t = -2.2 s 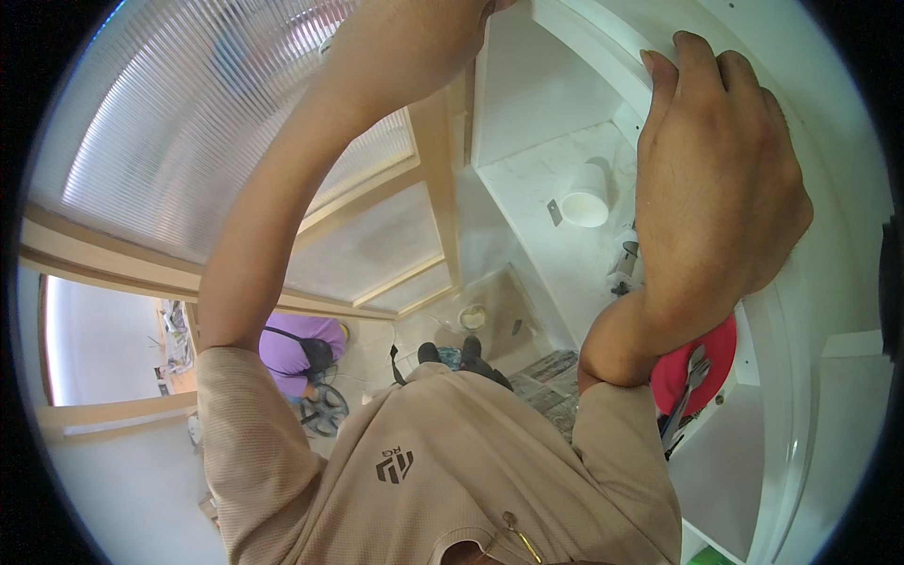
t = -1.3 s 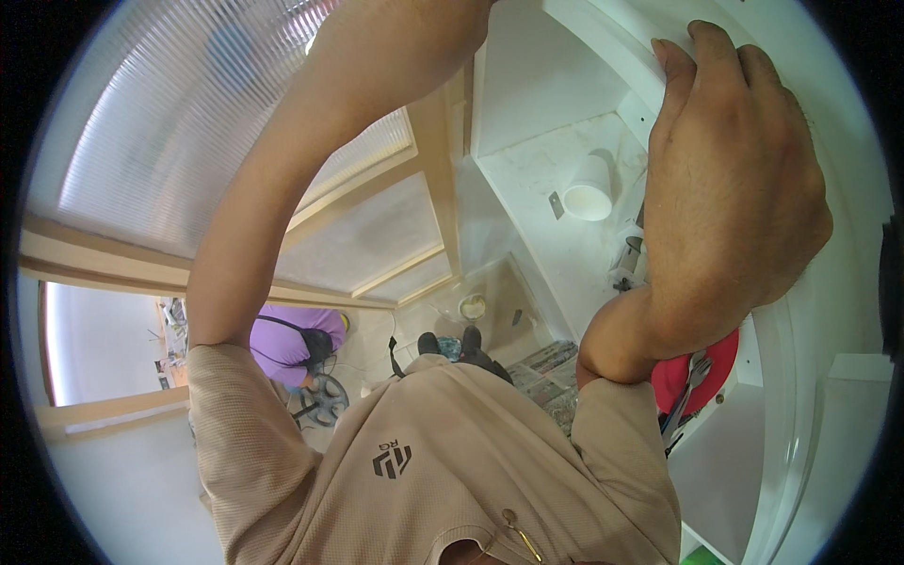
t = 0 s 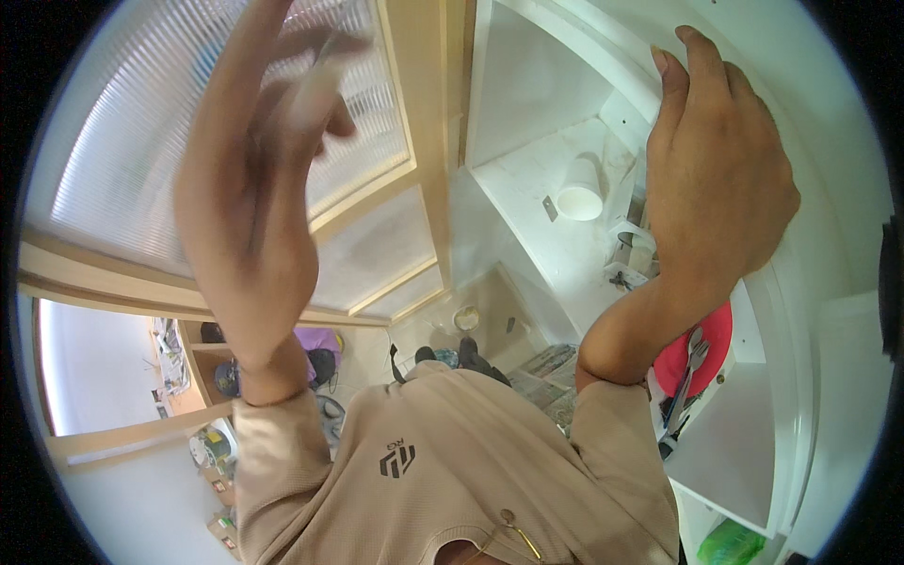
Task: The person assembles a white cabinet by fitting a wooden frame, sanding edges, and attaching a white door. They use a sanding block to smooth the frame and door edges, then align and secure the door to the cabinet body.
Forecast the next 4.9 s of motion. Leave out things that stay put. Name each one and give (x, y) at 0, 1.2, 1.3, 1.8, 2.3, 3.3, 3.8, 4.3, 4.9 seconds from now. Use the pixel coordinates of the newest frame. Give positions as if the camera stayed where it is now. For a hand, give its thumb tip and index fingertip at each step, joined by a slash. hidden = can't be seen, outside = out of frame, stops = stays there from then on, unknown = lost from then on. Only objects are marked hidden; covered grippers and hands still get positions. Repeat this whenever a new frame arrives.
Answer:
grey utility knife: (311, 96) (623, 416) (606, 399) (590, 282) (599, 283) stops
dark folded sandpaper: hidden hidden hidden (670, 441) (670, 441) hidden hidden (669, 447) (647, 471)
left hand: (303, 85)/outside (585, 85)/(594, 24) (573, 72)/(580, 17) (551, 53)/outside (540, 53)/outside (505, 45)/outside (506, 36)/outside (500, 37)/outside (658, 334)/(656, 313)
right hand: (675, 67)/(694, 53) (604, 413)/(612, 391) (588, 410)/(603, 388) (578, 293)/(591, 274) (644, 428)/(656, 415) (671, 405)/(684, 402) (665, 421)/(674, 414) (672, 454)/(690, 448) (639, 470)/(657, 471)

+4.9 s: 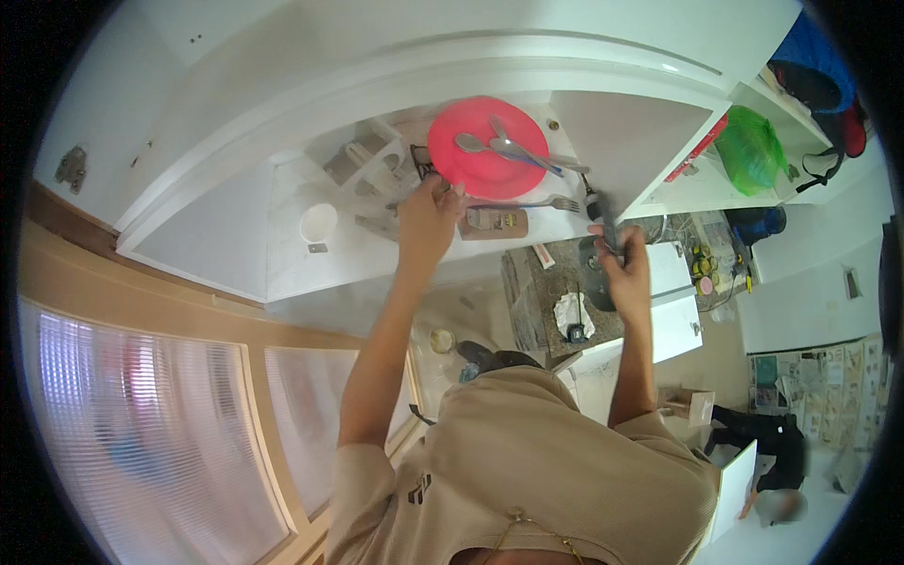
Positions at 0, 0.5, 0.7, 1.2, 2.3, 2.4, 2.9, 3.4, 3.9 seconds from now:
red plastic plate with spoons: (489, 147) (485, 148) (488, 153) (483, 144) (609, 285) (633, 297) (746, 213) (705, 125) (710, 142)
dark folded sandpaper: (610, 237) (528, 203) (539, 212) (490, 133) (683, 307) (703, 327) (789, 273) (750, 165) (737, 144)
blue-handled fork: (530, 205) (518, 204) (513, 204) (478, 125) (640, 294) (662, 307) (762, 231) (717, 141) hidden
left hand: (461, 188)/(448, 181) (447, 174)/(431, 171) (441, 176)/(428, 175) (452, 161)/(450, 154) (568, 287)/(559, 266) (601, 292)/(594, 273) (638, 313)/(645, 299) (505, 335)/(515, 320) (417, 500)/(452, 543)
right hand: (605, 246)/(614, 228) (556, 207)/(546, 182) (567, 211)/(558, 185) (517, 143)/(509, 118) (666, 318)/(657, 313) (686, 335)/(680, 328) (774, 266)/(767, 265) (732, 156)/(725, 156) (718, 145)/(715, 141)

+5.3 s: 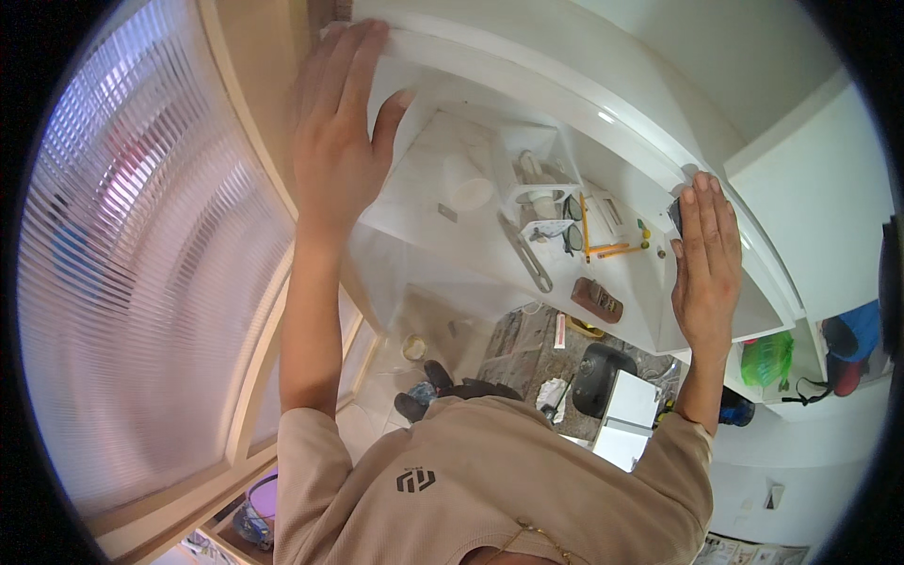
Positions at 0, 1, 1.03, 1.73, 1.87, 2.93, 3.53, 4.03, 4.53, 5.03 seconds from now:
dark folded sandpaper: (678, 215) (483, 88) (462, 81) (408, 73) (361, 53) (377, 55) (367, 45) (351, 39) (429, 238) (286, 37)
left hand: (404, 84)/(387, 25) (361, 146)/(353, 104) (361, 150)/(351, 109) (370, 148)/(366, 106) (381, 150)/(376, 107) (374, 153)/(365, 109) (361, 159)/(349, 107) (368, 154)/(356, 106) (410, 232)/(439, 213) (280, 61)/(259, 42)
right hand: (679, 237)/(682, 183) (517, 123)/(468, 63) (501, 113)/(449, 55) (437, 92)/(391, 45) (402, 70)/(352, 34) (402, 79)/(371, 34) (387, 74)/(358, 26) (378, 58)/(340, 25) (430, 245)/(428, 198) (755, 324)/(779, 334)

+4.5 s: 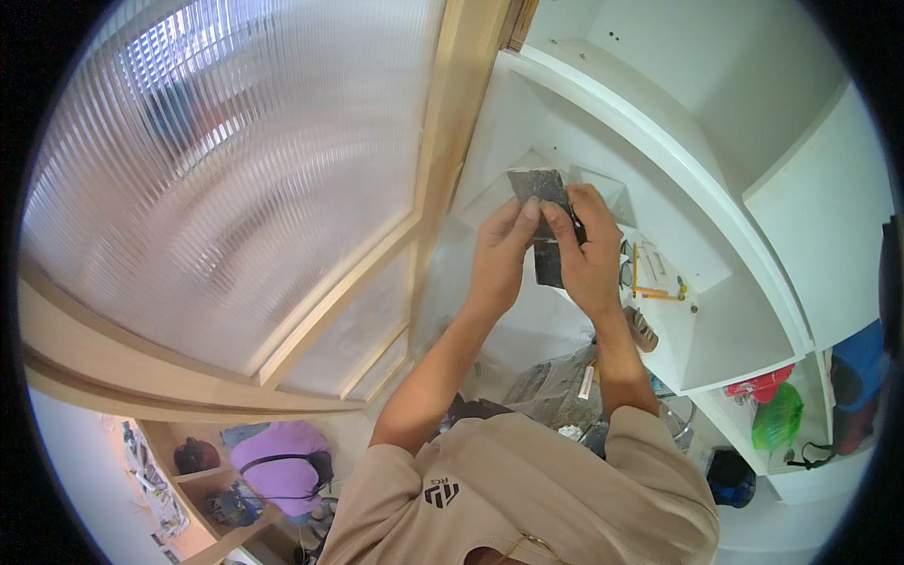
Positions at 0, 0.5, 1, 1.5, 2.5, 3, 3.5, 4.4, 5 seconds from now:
dark folded sandpaper: (544, 212) (494, 46) (511, 58) (516, 72) (517, 63) (506, 61) (540, 77) (557, 97) (519, 61)
left hand: (530, 206)/(548, 203) (487, 58)/(475, 40) (479, 77)/(506, 41) (484, 96)/(511, 55) (492, 92)/(517, 54) (495, 89)/(504, 53) (516, 97)/(532, 64) (537, 114)/(559, 75) (504, 96)/(525, 53)
right hand: (550, 210)/(554, 181) (769, 352)/(790, 362) (754, 342)/(782, 368) (757, 347)/(784, 375) (760, 342)/(788, 371) (760, 342)/(788, 370) (758, 349)/(787, 381) stops

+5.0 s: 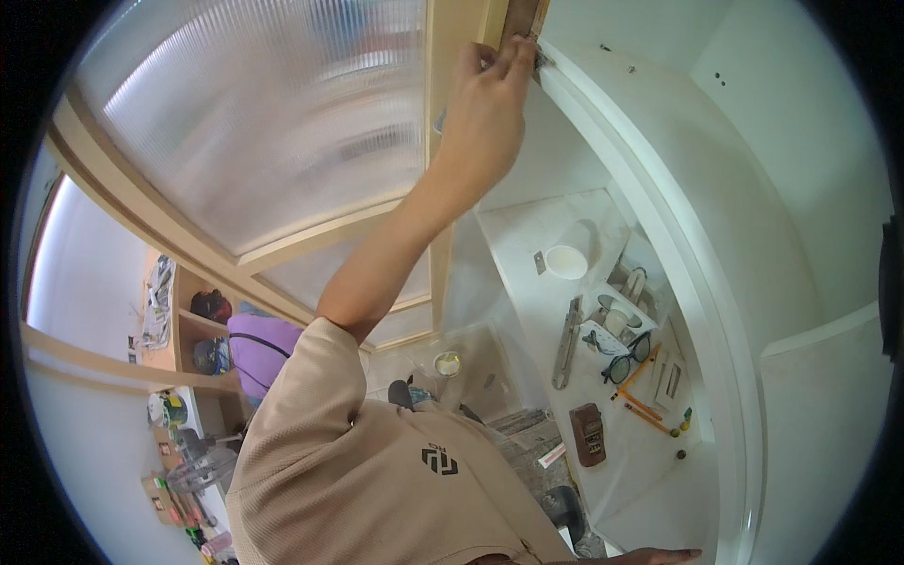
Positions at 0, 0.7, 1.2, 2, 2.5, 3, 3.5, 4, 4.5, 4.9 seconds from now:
dark folded sandpaper: (534, 59) (583, 134) (614, 205) (647, 283) (648, 306) (645, 521) (621, 542) (725, 479) (724, 463) (682, 325)
left hand: (508, 97)/(542, 51) (552, 161)/(584, 104) (570, 216)/(619, 158) (637, 299)/(685, 267) (643, 336)/(693, 301) (618, 527)/(646, 521) (601, 482)/(641, 466) (624, 187)/(630, 146) (634, 182)/(638, 149) (648, 227)/(671, 203)
right hand: (699, 551)/outside (699, 550)/outside (700, 549)/outside (693, 557)/outside (689, 556)/outside outside (631, 547)/(665, 553) (719, 496)/(753, 443) (714, 483)/(747, 428) (705, 365)/(735, 317)

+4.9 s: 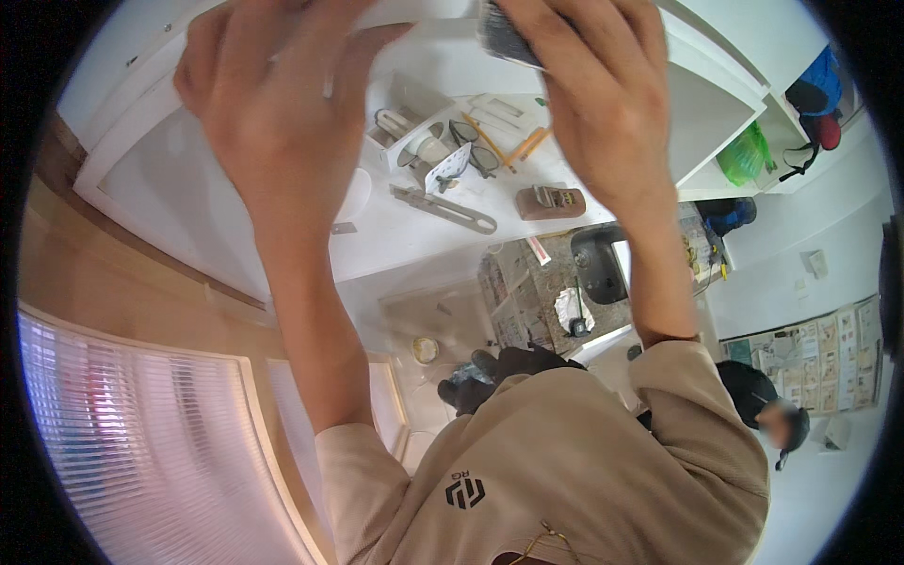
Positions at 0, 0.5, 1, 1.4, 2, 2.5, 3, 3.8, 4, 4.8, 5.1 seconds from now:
dark folded sandpaper: (508, 38) (546, 51) (565, 51) (542, 53) (447, 38) (415, 48) (381, 62) (776, 159) (761, 115) (737, 113) (742, 106)
left hand: (359, 43)/outside (349, 43)/outside (340, 42)/outside (333, 36)/outside (357, 23)/outside (366, 18)/outside (333, 51)/(359, 3) (607, 74)/(641, 20) (614, 62)/(649, 34) (346, 65)/(337, 22) (389, 58)/(351, 23)
right hand: (567, 30)/outside (590, 39)/outside (596, 73)/(601, 15) (470, 64)/outside (536, 50)/outside (499, 19)/outside (414, 98)/(401, 21) (767, 161)/(781, 151) (754, 129)/(768, 109) (719, 107)/(722, 77) (737, 117)/(738, 85)

